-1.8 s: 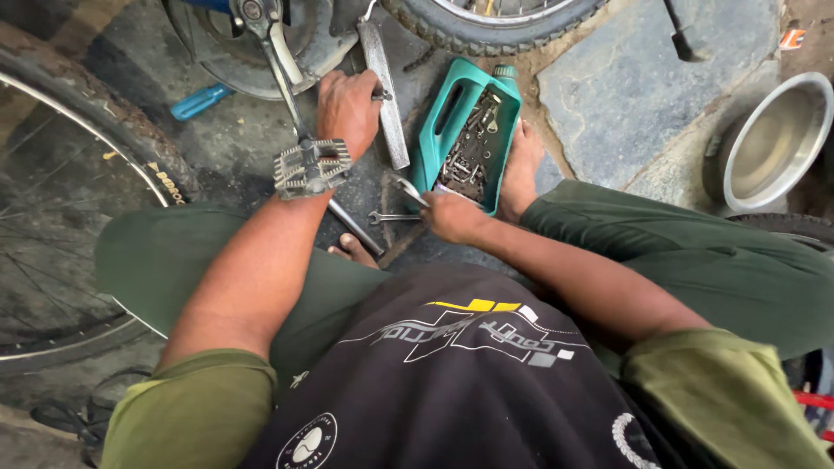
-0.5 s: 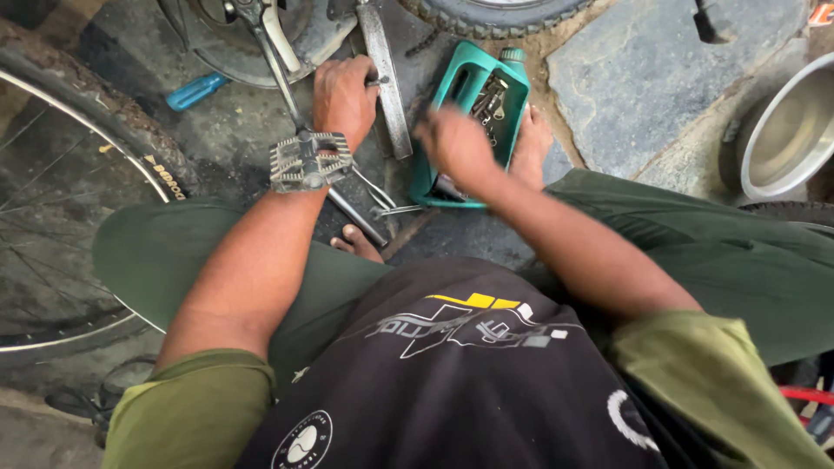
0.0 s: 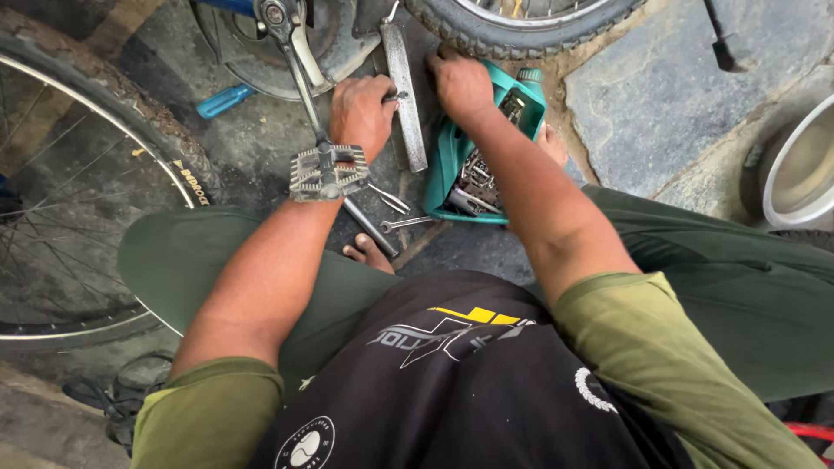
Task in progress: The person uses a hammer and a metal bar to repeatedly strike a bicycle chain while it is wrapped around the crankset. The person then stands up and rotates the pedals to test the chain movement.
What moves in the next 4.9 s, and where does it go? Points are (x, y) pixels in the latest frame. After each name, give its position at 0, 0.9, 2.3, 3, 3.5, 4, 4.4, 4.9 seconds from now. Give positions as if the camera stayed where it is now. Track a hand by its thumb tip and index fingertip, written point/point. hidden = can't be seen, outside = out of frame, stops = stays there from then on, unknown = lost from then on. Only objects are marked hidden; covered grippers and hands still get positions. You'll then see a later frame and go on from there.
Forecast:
ball-peen hammer: (358, 218) (358, 218) (358, 218) (358, 218) (358, 218) (358, 218) (364, 227) (386, 204)
right hand: (433, 63)/(425, 58) (418, 91)/(413, 79) (409, 84)/(406, 76) (407, 85)/(404, 75) (413, 89)/(406, 72) (345, 191)/(350, 193) (346, 209)/(344, 203) (396, 222)/(393, 200)

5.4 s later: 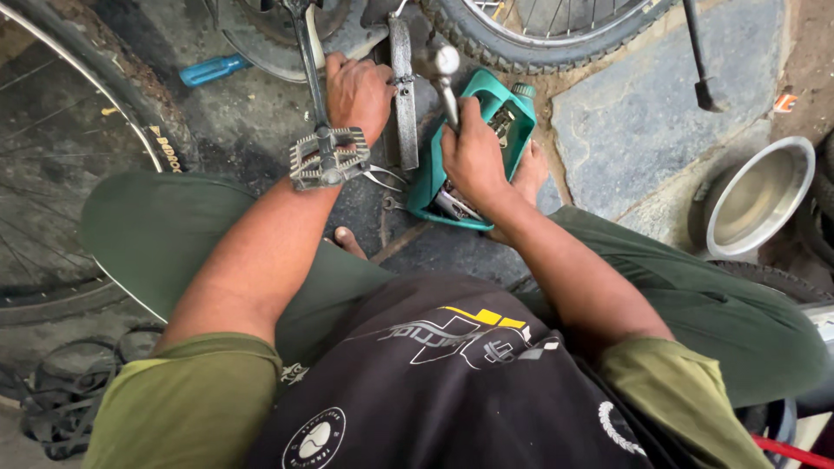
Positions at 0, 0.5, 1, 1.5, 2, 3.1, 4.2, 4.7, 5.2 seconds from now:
ball-peen hammer: (451, 104) (441, 102) (444, 95) (452, 99) (438, 157) (368, 210) (368, 210) (368, 210) (374, 182)
right hand: (446, 127)/(459, 109) (437, 116)/(450, 88) (439, 114)/(452, 83) (447, 118)/(460, 93) (427, 165)/(439, 160) (407, 88)/(414, 76) (405, 91)/(406, 75) (391, 144)/(396, 135) (380, 199)/(385, 182)

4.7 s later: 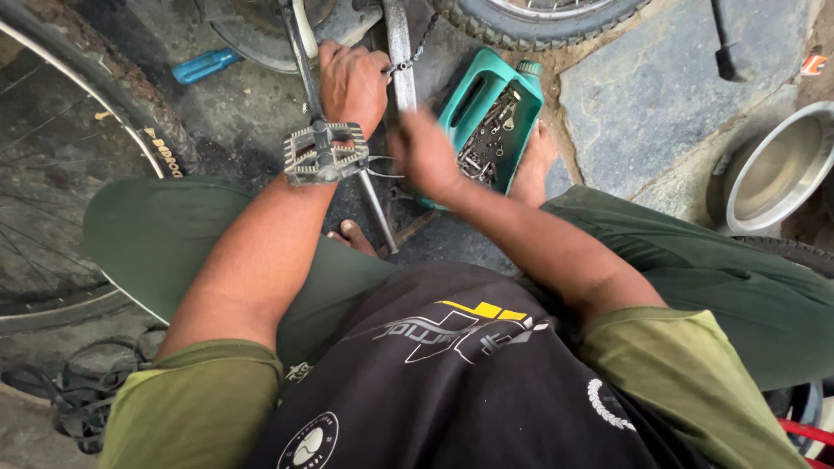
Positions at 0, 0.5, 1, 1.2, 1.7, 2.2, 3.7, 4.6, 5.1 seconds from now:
ball-peen hammer: (373, 202) (378, 172) (445, 87) (425, 96) (423, 68) (455, 74) (387, 195) stops
teal cut-open jug of parts: (485, 130) (485, 130) (485, 130) (485, 130) (485, 130) (485, 130) (489, 142) stops
right hand: (392, 133)/(398, 122) (385, 189)/(389, 171) (437, 103)/(452, 83) (425, 108)/(439, 100) (405, 84)/(420, 66) (446, 84)/(459, 66) (460, 136)/(466, 100) (421, 81)/(425, 66) (401, 78)/(402, 63)

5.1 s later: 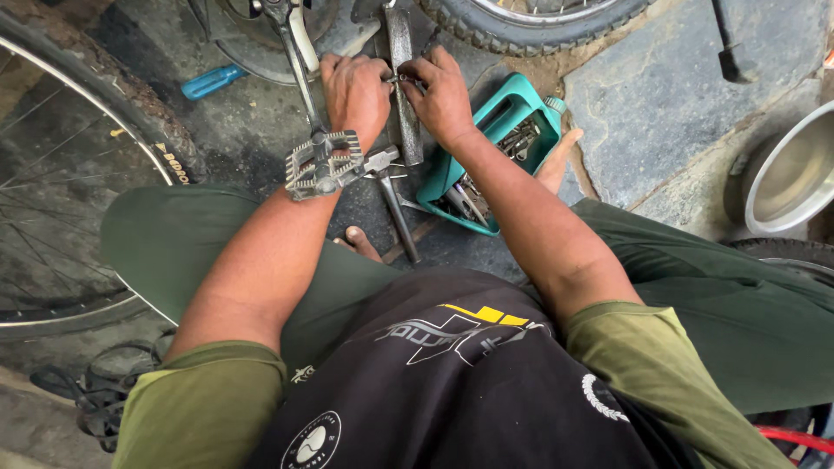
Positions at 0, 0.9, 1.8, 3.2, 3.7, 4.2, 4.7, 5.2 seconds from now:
ball-peen hammer: (392, 202) (397, 194) (435, 94) (433, 103) (394, 200) (387, 195) stops
bicycle chain: (397, 78) (404, 76) (399, 79) (399, 78) (411, 64) (410, 70) (407, 80) (415, 55)
left hand: (389, 83)/(388, 74) (393, 82)/(389, 76) (390, 78)/(392, 72) (399, 79)/(393, 73) (405, 70)/(390, 72) (396, 69)/(392, 71) (403, 80)/(397, 73) (408, 96)/(412, 55)
right hand: (403, 86)/(404, 71) (382, 187)/(396, 175) (431, 104)/(447, 94) (430, 108)/(446, 102) (376, 197)/(382, 185) (406, 75)/(406, 87) (391, 59)/(390, 78) (414, 38)/(415, 48)

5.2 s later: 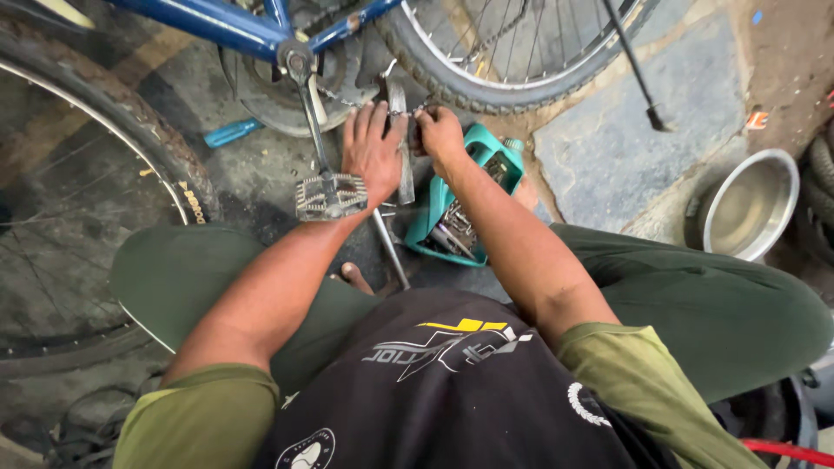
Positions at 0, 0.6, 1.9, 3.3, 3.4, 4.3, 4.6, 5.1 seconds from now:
bicycle chain: (407, 113) (399, 85) stops
blue bicycle: (294, 55) (294, 55) (284, 13) (299, 42) (337, 116) (383, 131) (400, 175) (364, 144)
left hand: (400, 147)/(404, 113) (465, 213)/(468, 190) (396, 218)/(360, 201) unknown
right hand: (405, 101)/(406, 108) (595, 74)/(617, 49) (576, 45)/(588, 42) outside outside (360, 61)/(381, 40) (401, 145)/(421, 114) (407, 31)/(421, 38)

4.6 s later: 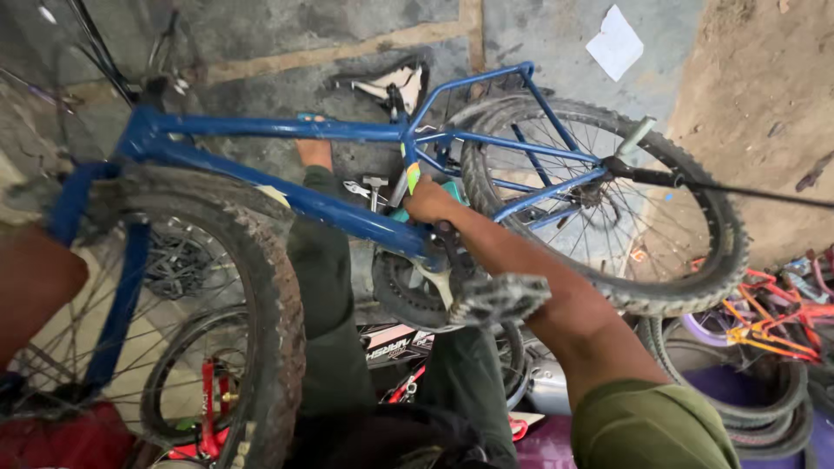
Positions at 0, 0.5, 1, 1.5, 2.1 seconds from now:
blue bicycle: (397, 195) (385, 184) (378, 172) (353, 166) (369, 138)
left hand: (120, 258)/(105, 259) (85, 227)/(75, 221) (93, 183)/(63, 179) (409, 257)/(407, 248) (463, 200)/(449, 187)
right hand: (399, 199)/(419, 183) (416, 179)/(424, 175) (477, 140)/(474, 124) (522, 276)/(525, 258) (514, 264)/(517, 252)

